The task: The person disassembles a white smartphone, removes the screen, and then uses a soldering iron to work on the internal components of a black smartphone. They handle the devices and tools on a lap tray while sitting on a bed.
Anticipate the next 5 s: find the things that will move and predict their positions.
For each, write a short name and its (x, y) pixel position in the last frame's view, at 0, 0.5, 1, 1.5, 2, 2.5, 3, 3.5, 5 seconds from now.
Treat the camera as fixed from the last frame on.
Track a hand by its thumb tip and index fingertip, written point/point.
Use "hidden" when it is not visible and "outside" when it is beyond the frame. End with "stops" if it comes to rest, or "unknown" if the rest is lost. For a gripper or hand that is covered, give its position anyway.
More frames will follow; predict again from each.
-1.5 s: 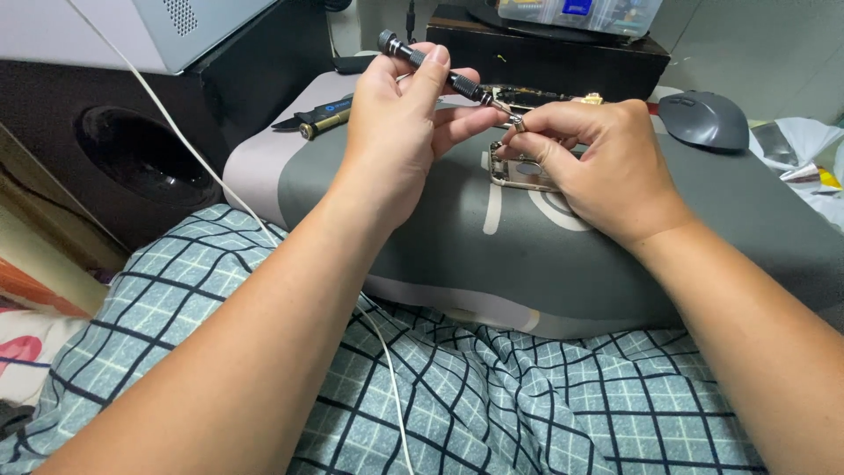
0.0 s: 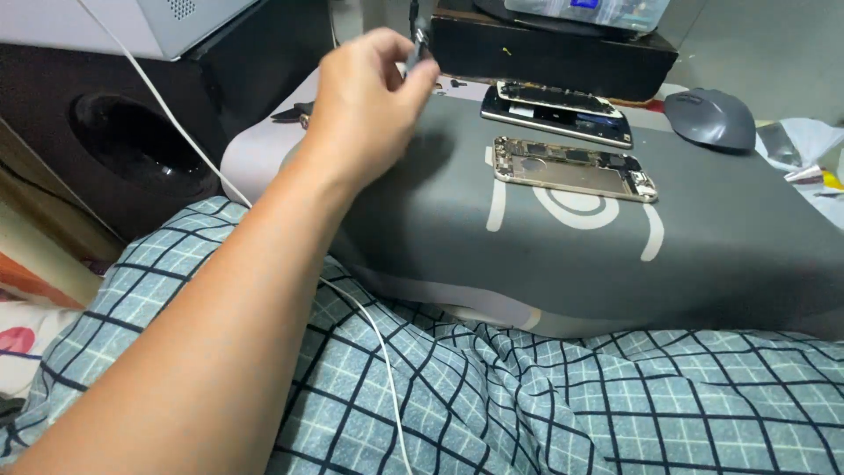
black precision screwdriver: (417, 50) (440, 120) (420, 118) (421, 122) stops
white smartphone screen: (557, 96) (557, 96) (557, 96) (556, 101) (560, 45) (474, 80) (451, 72) (487, 65) (571, 28)
gold smartphone body with logic board: (574, 169) (574, 169) (574, 169) (574, 169) (574, 169) (574, 169) (559, 172) (524, 147) (579, 188)
left hand: (433, 62)/(417, 74) (442, 140)/(441, 115) (420, 132)/(418, 115) (416, 112)/(420, 93) (443, 48)/(451, 59) (469, 80)/(440, 39) (435, 68)/(403, 17) (457, 43)/(453, 19) (530, 64)/(531, 17)

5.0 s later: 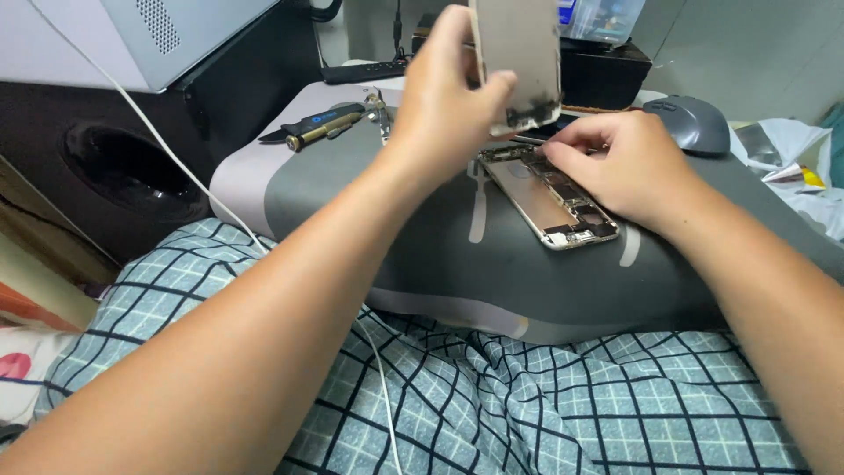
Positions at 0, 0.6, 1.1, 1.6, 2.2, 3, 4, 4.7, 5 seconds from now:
white smartphone screen: (518, 55) (515, 48) (515, 52) (530, 51) (527, 46) (519, 46) (519, 47) (524, 47) (538, 48)
left hand: (499, 79)/(497, 35) (489, 94)/(479, 83) (488, 101)/(482, 92) (499, 103)/(493, 93) (499, 99)/(490, 89) (494, 97)/(489, 88) (494, 98)/(488, 87) (497, 95)/(493, 86) (503, 97)/(500, 90)
right hand: (546, 153)/(542, 158) (550, 162)/(548, 142) (565, 140)/(551, 140) (560, 142)/(541, 133) (566, 142)/(543, 148) (564, 149)/(539, 150) (561, 152)/(539, 152) (561, 151)/(540, 153) (563, 153)/(543, 162)

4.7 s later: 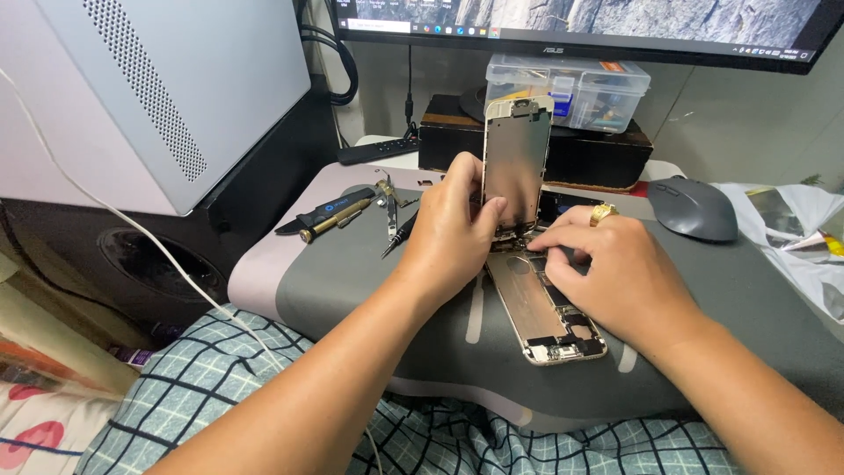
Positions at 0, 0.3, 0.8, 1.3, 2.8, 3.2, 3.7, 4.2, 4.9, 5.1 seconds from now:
left hand: (494, 198)/(491, 190) (499, 202)/(496, 196) (497, 202)/(492, 196) (498, 202)/(489, 198) (496, 202)/(489, 199) (496, 202)/(491, 196) (492, 200)/(490, 199) (494, 201)/(490, 199) (495, 201)/(487, 203) (495, 203)/(477, 205)
right hand: (557, 253)/(538, 251) (559, 254)/(541, 258) (573, 251)/(540, 256) (567, 244)/(537, 261) (567, 243)/(539, 248) (571, 246)/(542, 249) (573, 250)/(539, 254) (576, 251)/(536, 257) (589, 252)/(545, 240) (588, 250)/(544, 227)

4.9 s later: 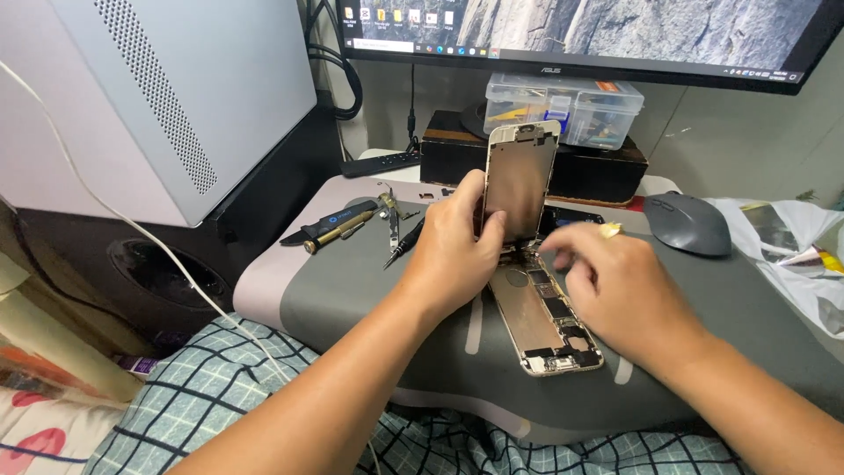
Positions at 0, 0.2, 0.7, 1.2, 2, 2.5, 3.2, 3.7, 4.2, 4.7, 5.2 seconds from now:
right hand: (584, 264)/(541, 251) (583, 262)/(541, 239) (577, 264)/(538, 260) (576, 259)/(541, 250) (580, 259)/(541, 239) (578, 263)/(538, 256) (574, 265)/(536, 255) (561, 268)/(537, 259) (563, 274)/(536, 261) (574, 262)/(538, 241) (567, 268)/(535, 261)

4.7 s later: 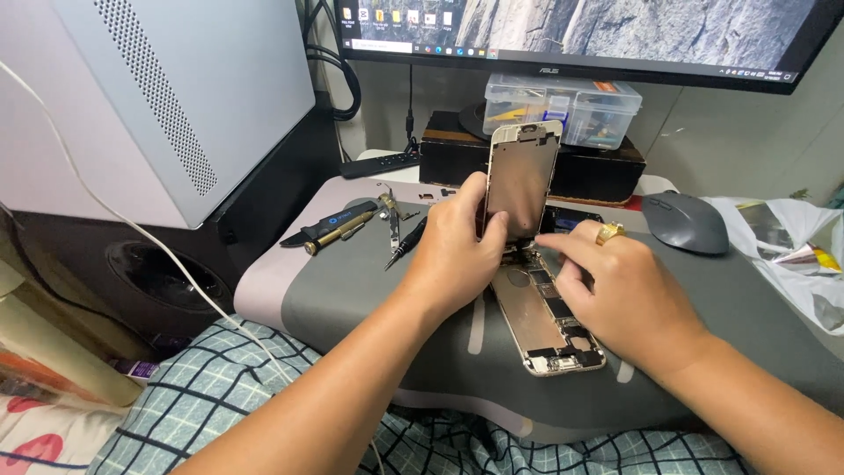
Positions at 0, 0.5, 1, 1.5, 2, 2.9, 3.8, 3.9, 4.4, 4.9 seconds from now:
right hand: (576, 262)/(540, 241) (569, 268)/(537, 261) (573, 267)/(536, 259) (575, 265)/(546, 246) (569, 264)/(541, 257) (566, 268)/(538, 264) (569, 269)/(538, 266) (569, 269)/(539, 266) (570, 271)/(541, 267) (572, 272)/(543, 272)

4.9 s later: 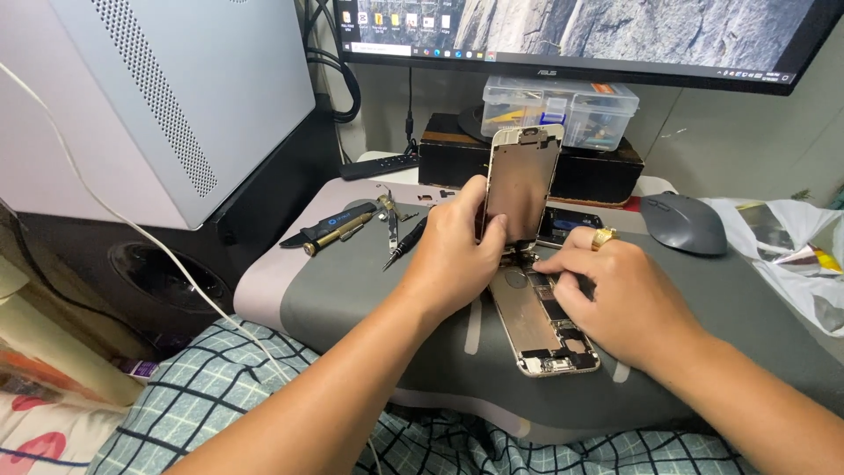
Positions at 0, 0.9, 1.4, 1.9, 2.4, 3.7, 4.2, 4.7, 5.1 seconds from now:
white smartphone screen: (521, 183) (553, 211) (560, 243) (539, 288) (519, 311) (476, 397) (511, 323) (545, 284) (558, 273)
gold smartphone body with logic board: (542, 317) (542, 317) (542, 317) (542, 317) (516, 383) hidden hidden hidden hidden
left hand: (495, 219)/(477, 223) (506, 246)/(515, 246) (589, 253)/(575, 235) (541, 319)/(538, 314) (506, 362)/(504, 349) (428, 297)/(392, 334) (462, 244)/(441, 291) (517, 280)/(502, 322) (522, 300)/(504, 338)
right hand: (568, 273)/(539, 273) (564, 265)/(578, 226) (573, 264)/(557, 265) (592, 276)/(530, 261) (532, 263)/(522, 261) (479, 331)/(559, 380) (492, 264)/(440, 283) (560, 219)/(515, 223) (603, 206)/(569, 189)

